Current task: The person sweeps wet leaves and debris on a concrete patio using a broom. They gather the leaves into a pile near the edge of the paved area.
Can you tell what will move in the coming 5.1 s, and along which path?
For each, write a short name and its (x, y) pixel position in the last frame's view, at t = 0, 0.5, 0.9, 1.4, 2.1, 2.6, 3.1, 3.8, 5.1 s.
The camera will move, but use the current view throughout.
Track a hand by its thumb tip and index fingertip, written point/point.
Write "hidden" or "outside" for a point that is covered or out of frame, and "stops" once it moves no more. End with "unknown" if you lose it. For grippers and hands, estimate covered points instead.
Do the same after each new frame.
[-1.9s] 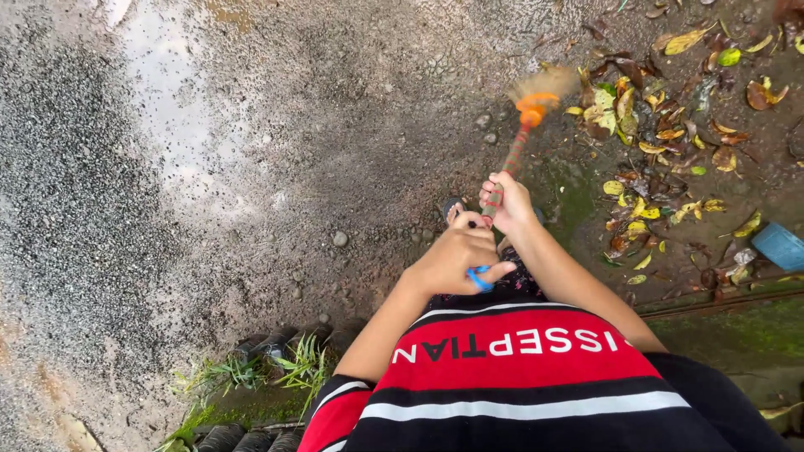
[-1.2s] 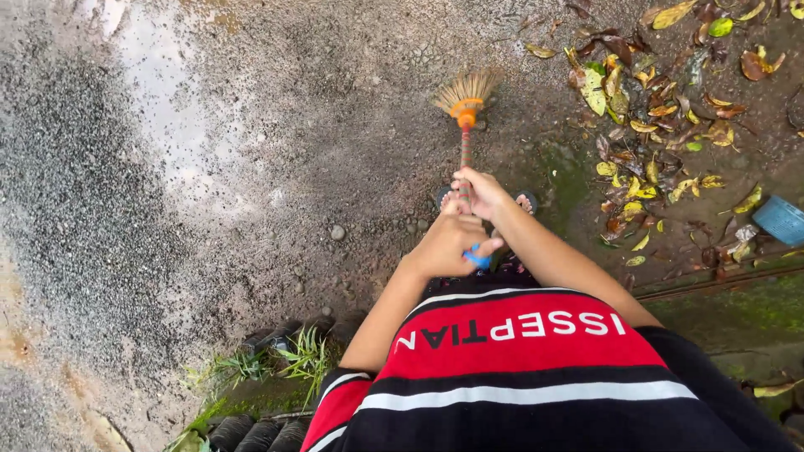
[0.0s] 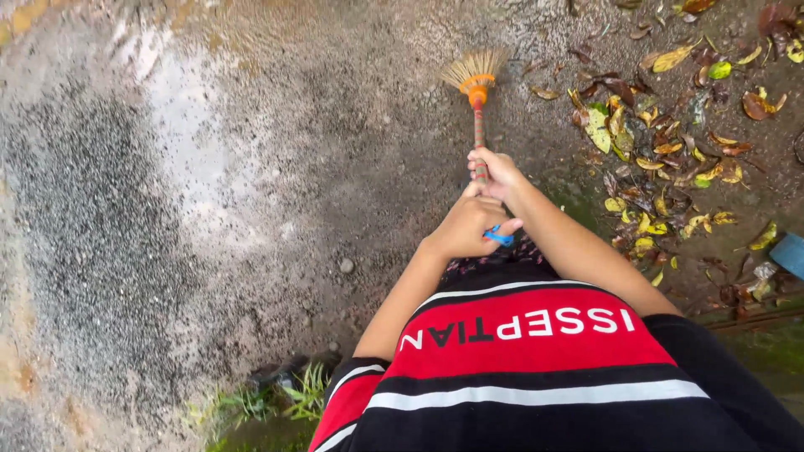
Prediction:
stick broom with orange collar: (479, 118) (474, 81) (474, 82) (544, 146) (564, 179) (521, 85) (531, 77) (582, 110) (560, 30)
pile of wet yellow and brown leaves: (653, 157) (653, 157) (653, 157) (653, 157) (653, 157) (653, 157) (653, 157) (671, 170) (677, 153)
left hand: (519, 220)/(499, 235) (481, 173)/(462, 190) (464, 168)/(440, 190) (490, 235)/(463, 250) (562, 270)/(530, 272) (533, 195)/(502, 205) (523, 162)/(494, 179) (570, 166)/(531, 186) (587, 92)/(556, 113)
right hand: (469, 153)/(470, 158) (460, 130)/(466, 136) (448, 134)/(453, 143) (486, 180)/(489, 188) (522, 198)/(522, 212) (490, 132)/(492, 141) (492, 126)/(492, 136) (529, 145)/(534, 152) (522, 87)/(522, 98)

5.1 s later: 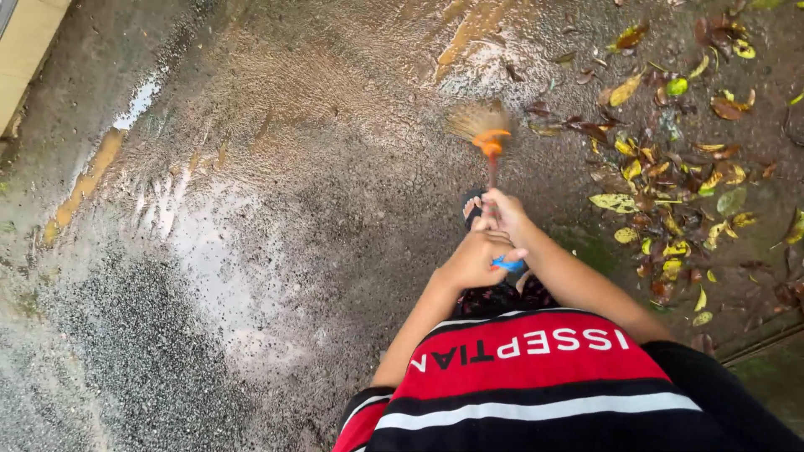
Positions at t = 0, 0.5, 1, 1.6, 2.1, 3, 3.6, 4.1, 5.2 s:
stick broom with orange collar: (492, 162) (425, 62) (441, 49) (448, 53) (477, 45) (552, 111) (569, 153) (547, 134) (597, 161)
pile of wet yellow and brown leaves: (666, 182) (666, 182) (666, 182) (666, 182) (666, 182) (661, 110) (704, 144) (705, 160) (744, 180)
left hand: (525, 252)/(506, 266) (464, 169)/(450, 185) (439, 164)/(422, 183) (434, 165)/(421, 183) (446, 155)/(428, 173) (504, 185)/(483, 202) (496, 226)/(475, 247) (528, 220)/(509, 233) (563, 236)/(545, 245)
right hand: (482, 193)/(486, 201) (431, 118)/(432, 126) (431, 115)/(436, 124) (436, 124)/(441, 133) (452, 115)/(457, 125) (512, 154)/(513, 163) (505, 189)/(511, 197) (508, 169)/(510, 175) (541, 184)/(543, 194)

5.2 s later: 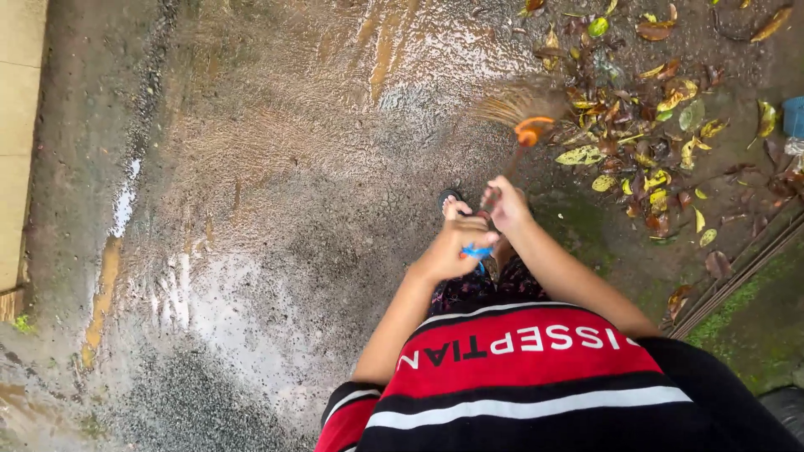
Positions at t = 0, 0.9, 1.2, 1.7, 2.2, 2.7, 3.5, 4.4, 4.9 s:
stick broom with orange collar: (520, 149) (541, 168) (577, 203) (551, 180) (422, 61) (306, 8) outside outside outside
pile of wet yellow and brown leaves: (641, 138) (676, 147) (691, 153) (651, 115) stops
left hand: (497, 242)/(487, 253) (495, 314)/(475, 328) (510, 270)/(494, 291) (546, 265)/(520, 275) (434, 183)/(424, 202) (344, 61)/(340, 81) (330, 53)/(329, 76) (333, 55)/(332, 79) (341, 45)/(338, 72)
right hand: (488, 180)/(494, 188) (483, 216)/(490, 220) (513, 219)/(519, 228) (518, 198)/(519, 205) (417, 130)/(425, 138) (341, 78)/(348, 83) (336, 67)/(345, 72) (345, 59)/(353, 65) (335, 62)/(343, 64)

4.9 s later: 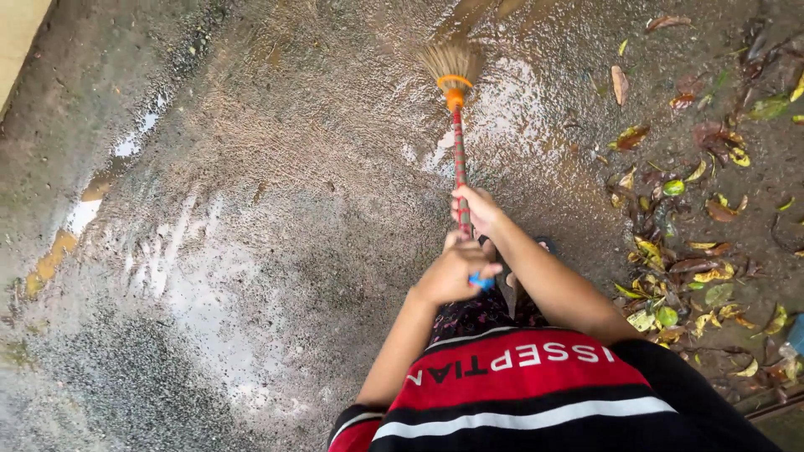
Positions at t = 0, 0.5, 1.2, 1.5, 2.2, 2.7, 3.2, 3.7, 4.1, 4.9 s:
stick broom with orange collar: (457, 123) (528, 136) (534, 143) (486, 140) (500, 128) (584, 151) (604, 161) (573, 144) (562, 112) (612, 156)
long pale tan leaf: (619, 84) (619, 84) (619, 84) (619, 84) (619, 84) (692, 73) (667, 80) stops
left hand: (504, 271)/(484, 279) (479, 303)/(461, 314) (481, 298)/(461, 310) (519, 288)/(508, 292) (533, 291)/(509, 298) (516, 303)/(491, 313) (526, 291)/(500, 302) (539, 290)/(512, 294) (540, 251)/(516, 259) (540, 279)/(512, 282)
right hand: (450, 194)/(456, 195) (464, 212)/(473, 211) (469, 211)/(473, 211) (471, 205)/(474, 209) (476, 201)/(483, 207) (507, 213)/(512, 221) (517, 212)/(519, 218) (509, 202)/(510, 207) (506, 168)/(507, 173) (525, 194)/(525, 200)

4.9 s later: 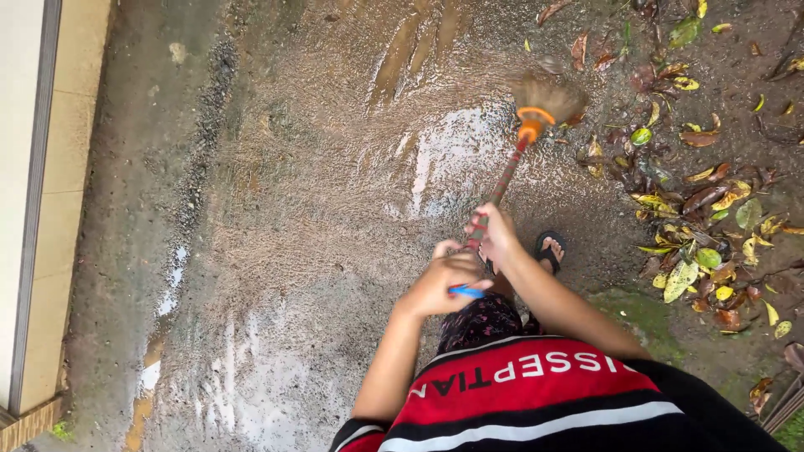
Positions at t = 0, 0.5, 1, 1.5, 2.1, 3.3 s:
stick broom with orange collar: (519, 151) (545, 189) (522, 211) (596, 243) (665, 290) (606, 217)
left hand: (493, 286)/(474, 297) (506, 303)/(482, 315) (530, 342)/(502, 353) (600, 382)/(569, 387) outside (583, 351)/(553, 357)
right hand: (477, 209)/(481, 213) (499, 231)/(502, 234) (483, 249)/(487, 246) (531, 269)/(534, 272) (572, 299)/(570, 303) (534, 249)/(537, 250)

